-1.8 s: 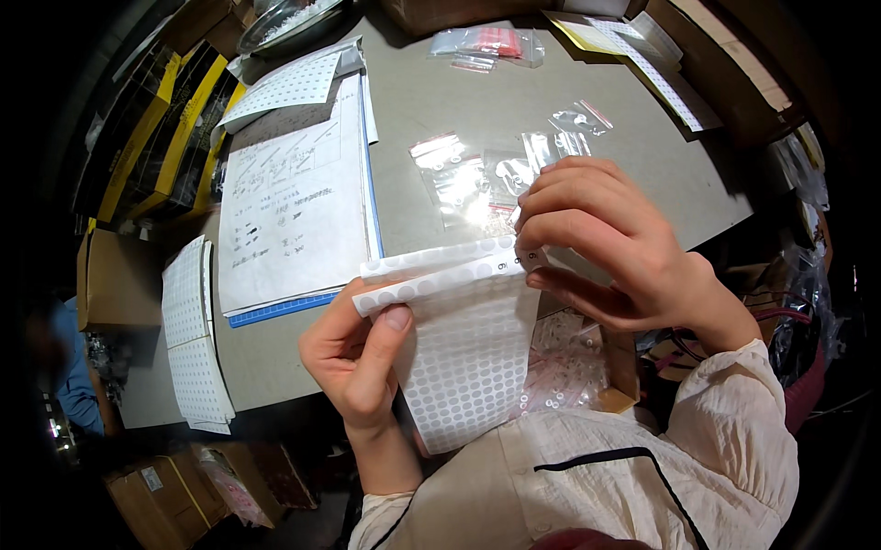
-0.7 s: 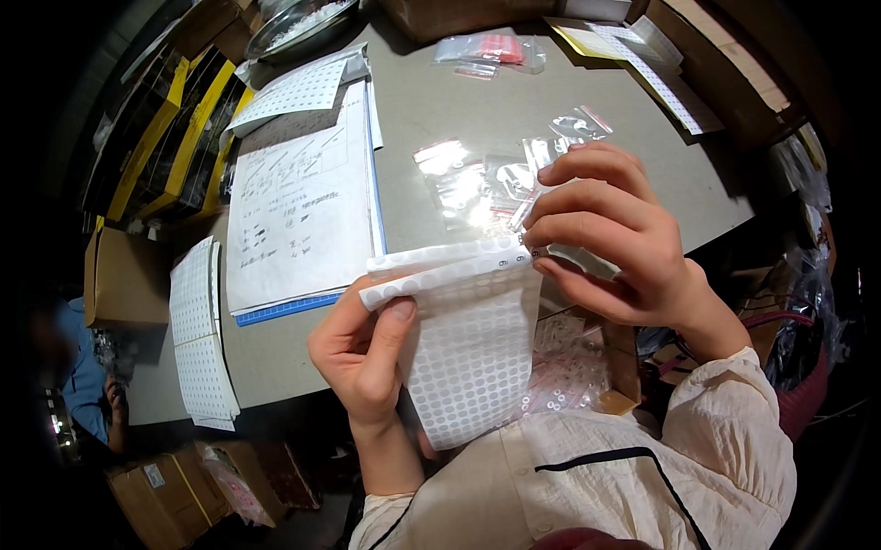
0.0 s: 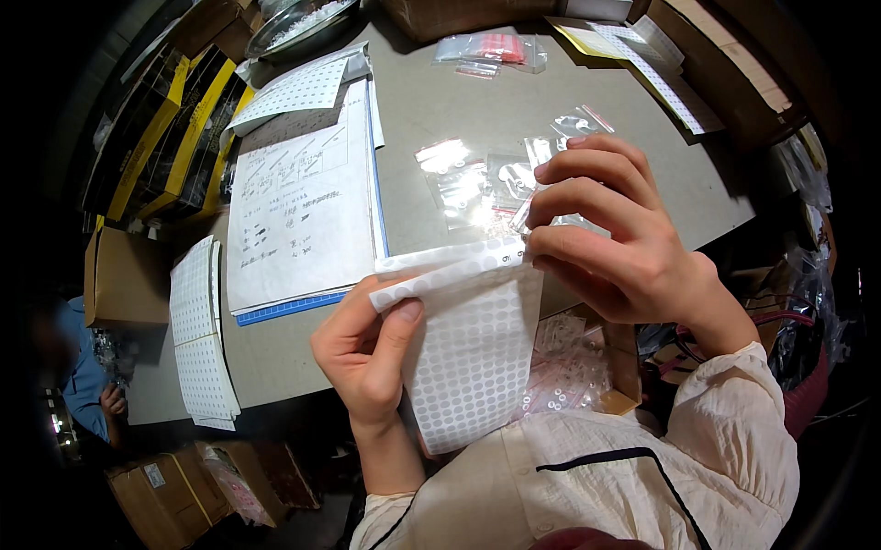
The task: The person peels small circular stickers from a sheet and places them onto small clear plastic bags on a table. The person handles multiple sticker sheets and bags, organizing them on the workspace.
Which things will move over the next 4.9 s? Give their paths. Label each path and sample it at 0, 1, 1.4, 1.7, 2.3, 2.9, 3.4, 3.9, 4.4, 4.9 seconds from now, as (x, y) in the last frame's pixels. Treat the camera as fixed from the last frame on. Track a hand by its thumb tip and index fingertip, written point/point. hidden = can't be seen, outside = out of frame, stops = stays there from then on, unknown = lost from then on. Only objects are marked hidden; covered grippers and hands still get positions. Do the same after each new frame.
used white sticker backing sheets: (468, 334) (470, 327) (465, 327) (458, 334) (346, 390) (322, 412) (322, 416) (430, 311) (416, 288) (440, 297)
bunch of small clear zip bags: (498, 181) (498, 181) (498, 181) (498, 181) (485, 216) (451, 310) (533, 393) hidden hidden hidden
few small clear zip bags: (476, 70) (476, 70) (476, 70) (476, 70) (476, 70) (476, 70) (476, 70) (476, 70) (473, 65) (478, 88)
left hand: (408, 310)/(410, 272) (404, 306)/(404, 269) (399, 311)/(401, 272) (356, 329)/(349, 283) (252, 347)/(243, 307) (230, 343)/(232, 300) (232, 315)/(234, 285) (302, 310)/(301, 262) (314, 308)/(314, 260) (346, 308)/(346, 269)
right hand: (557, 258)/(554, 240) (614, 107)/(613, 102) (595, 133)/(609, 128) (607, 140)/(621, 128) (489, 174)/(456, 153) (524, 353)/(473, 319) (598, 295)/(564, 298) (559, 124)/(542, 95) (486, 60)/(481, 29) (471, 105)/(485, 85)

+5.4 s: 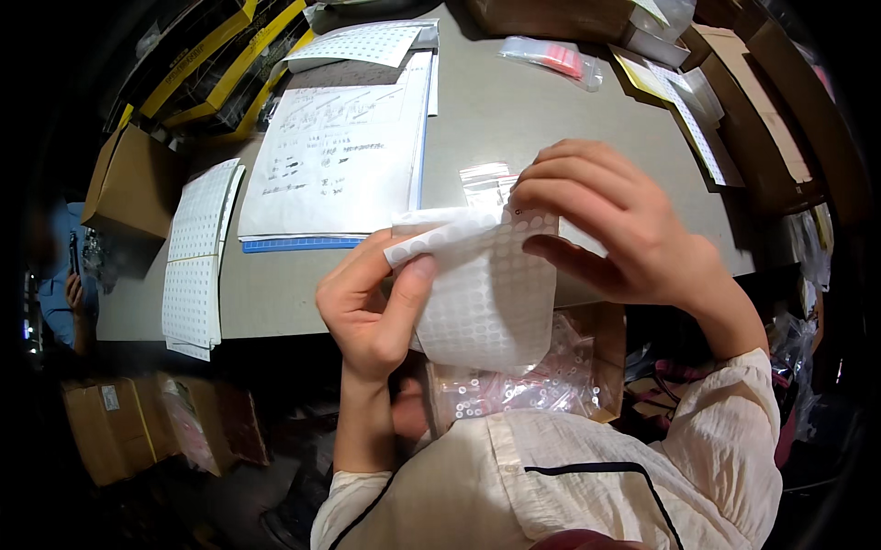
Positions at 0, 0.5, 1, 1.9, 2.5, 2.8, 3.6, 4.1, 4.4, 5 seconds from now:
used white sticker backing sheets: (485, 282) (489, 300) (500, 325) (490, 306) (496, 311) (496, 348) (474, 363) (489, 369) (436, 354) (401, 388)
left hand: (423, 262)/(432, 234) (436, 272)/(449, 249) (445, 318)/(474, 286) (435, 303)/(455, 271) (435, 312)/(464, 283) (436, 351)/(457, 325) (406, 391)/(421, 374) (421, 405)/(438, 382) (366, 384)/(364, 349) (336, 409)/(344, 389)
right hand: (551, 233)/(537, 198) (550, 240)/(547, 218) (557, 192)/(561, 180) (570, 267)/(568, 247) (566, 219)/(564, 206) (500, 196)/(500, 189) (567, 321)/(550, 293) (561, 313)/(559, 304) (583, 235)/(575, 218) (526, 193)/(519, 180)

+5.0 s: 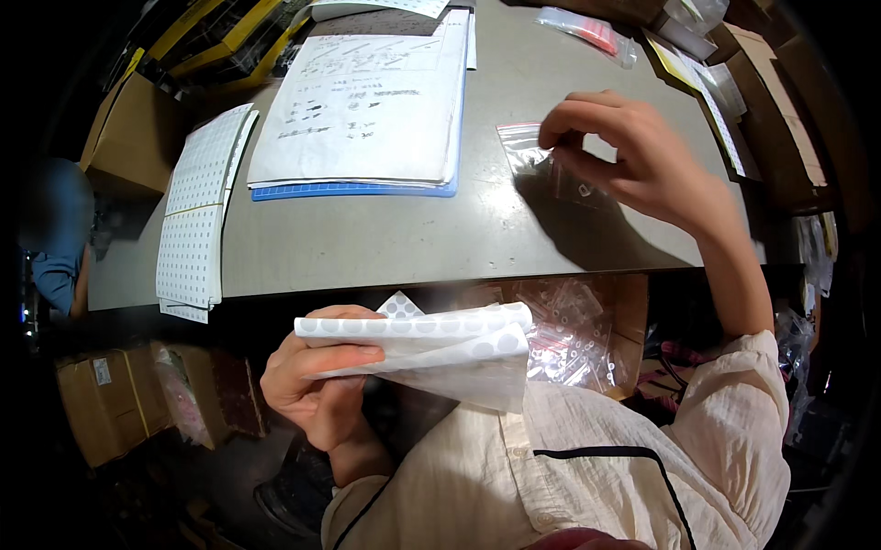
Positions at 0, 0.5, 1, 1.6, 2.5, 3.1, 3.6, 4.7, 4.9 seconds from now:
used white sticker backing sheets: (434, 349) (408, 362) (368, 394) (371, 428) (452, 422) (421, 328) (458, 153) (747, 88) (772, 96)
few small clear zip bags: (551, 162) (551, 155) (550, 174) (574, 364) hidden hidden hidden hidden hidden
left hand: (357, 374)/(370, 350) (330, 394)/(340, 366) (248, 435)/(235, 403) (262, 459)/(267, 438) (407, 446)/(412, 431) (372, 287)/(380, 260) (387, 191)/(387, 150) (650, 116)/(641, 92) (695, 143)/(707, 124)
right hand: (568, 154)/(563, 140) (559, 141)/(565, 119) (585, 194)/(548, 163) (722, 273)/(639, 294) (510, 452)/(467, 379) (479, 240)/(459, 180) (519, 38)/(506, 54) (770, 173)/(756, 152) (780, 199)/(767, 164)

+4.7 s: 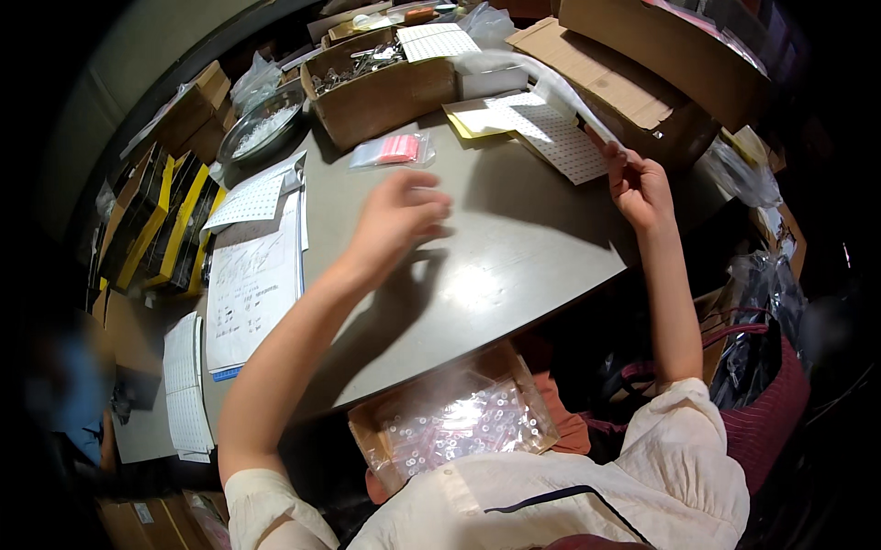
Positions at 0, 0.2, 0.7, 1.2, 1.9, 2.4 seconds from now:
used white sticker backing sheets: (551, 85) (578, 71) (610, 128) (599, 128) (574, 124) (554, 122)
full sheet of round number stickers: (553, 135) (553, 135) (558, 142) (554, 130) (431, 43) (264, 51)
left hand: (439, 205)/(435, 182) (516, 186)/(523, 158) (517, 139)/(524, 135) (524, 148)/(538, 140) (400, 59)/(399, 60) (248, 116)/(249, 118)
right hand: (619, 149)/(599, 139) (643, 165)/(617, 140) (672, 200)/(644, 170) (663, 192)/(662, 197) (642, 196)/(634, 188) (607, 150)/(602, 145)

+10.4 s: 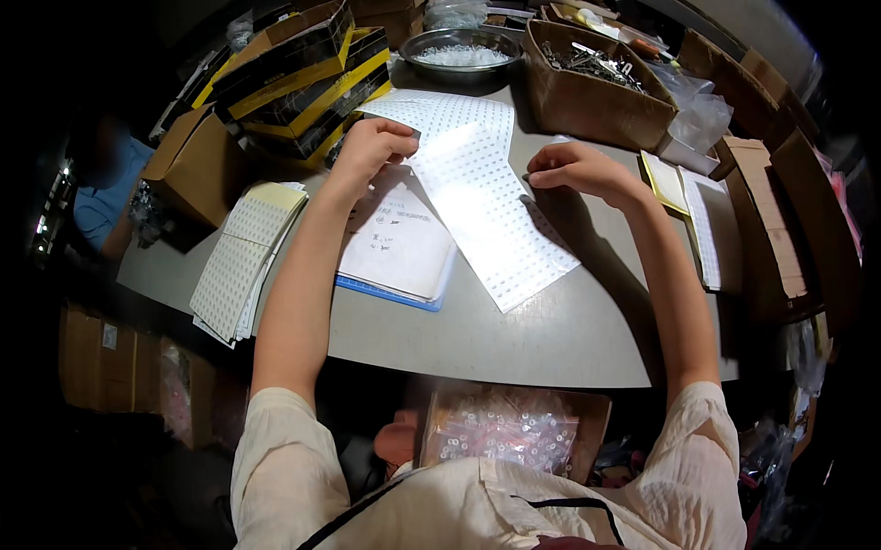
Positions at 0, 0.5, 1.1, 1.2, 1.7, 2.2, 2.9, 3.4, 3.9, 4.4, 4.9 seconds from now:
full sheet of round number stickers: (493, 220) (493, 220) (498, 149) (505, 134) (503, 129) (500, 123) (516, 136) (474, 170) (477, 169) (504, 181) (515, 192)
white sheet of round number stickers: (461, 113) (464, 115) (415, 108) stops
left hand: (416, 144)/(414, 135) (410, 129)/(403, 118) (426, 98)/(433, 113) (446, 121)/(457, 134) (474, 151)/(484, 148) (453, 108)/(488, 127) (409, 80)/(432, 80) (488, 129)/(505, 125) (445, 103)/(494, 121) (475, 135)/(489, 137) (477, 138)/(487, 139)
right hand: (534, 182)/(532, 179) (520, 160)/(519, 155) (557, 121)/(548, 109) (565, 109)/(556, 95) (575, 99)/(568, 82) (547, 96)/(570, 38) (519, 140)/(538, 76) (491, 180)/(506, 89) (488, 156)/(504, 99) (515, 162)/(517, 140) (520, 148)/(523, 141)

